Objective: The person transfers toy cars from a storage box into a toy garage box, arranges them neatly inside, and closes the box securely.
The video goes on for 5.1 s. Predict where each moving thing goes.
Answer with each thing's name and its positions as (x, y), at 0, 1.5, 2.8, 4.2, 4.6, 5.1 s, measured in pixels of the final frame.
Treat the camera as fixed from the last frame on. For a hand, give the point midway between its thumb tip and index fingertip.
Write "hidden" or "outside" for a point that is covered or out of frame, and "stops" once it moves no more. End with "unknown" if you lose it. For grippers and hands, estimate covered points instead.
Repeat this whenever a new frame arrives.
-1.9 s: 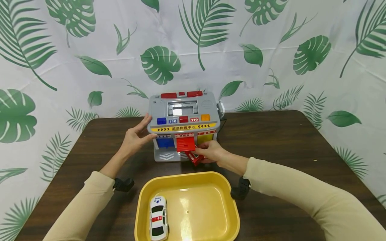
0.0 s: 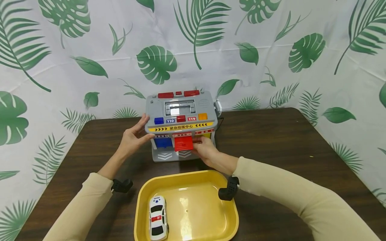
right hand: (191, 142) (203, 137) stops

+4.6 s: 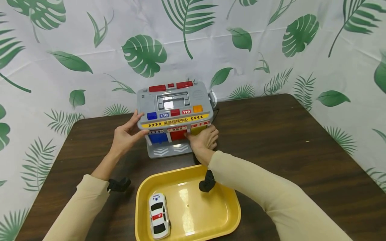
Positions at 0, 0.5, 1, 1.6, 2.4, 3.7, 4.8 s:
right hand: (200, 129) (199, 128) (204, 128) (227, 111) (168, 116) (154, 122) (155, 122)

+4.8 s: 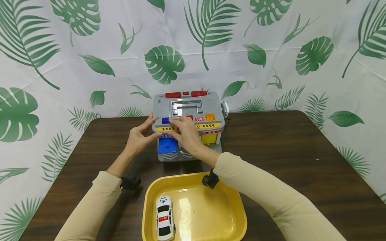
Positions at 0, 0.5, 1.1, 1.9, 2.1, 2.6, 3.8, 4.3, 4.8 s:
white toy police car: (165, 218) (165, 218) (165, 218) (165, 218) (165, 218) (164, 218) (164, 218) (163, 215) (169, 205)
right hand: (170, 126) (173, 126) (175, 164) (171, 205) (169, 206) (167, 213) (168, 212) (168, 213) (173, 203)

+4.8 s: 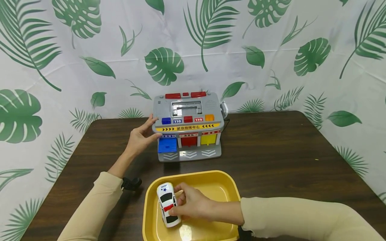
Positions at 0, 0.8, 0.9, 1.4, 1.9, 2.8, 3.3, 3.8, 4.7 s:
white toy police car: (169, 205) (190, 156) (191, 153) (187, 154) (180, 157) (173, 158) (171, 157) (171, 156) hidden
right hand: (173, 203) (194, 155) (195, 152) (190, 152) (183, 154) (178, 153) (177, 152) stops

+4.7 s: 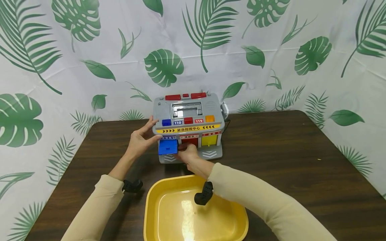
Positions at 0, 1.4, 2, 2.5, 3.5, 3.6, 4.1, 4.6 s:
right hand: (178, 151) (188, 145) (188, 145) (191, 145) (193, 142) stops

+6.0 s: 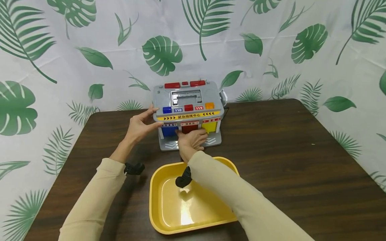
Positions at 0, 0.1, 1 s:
right hand: (193, 129) (192, 129) (206, 130)

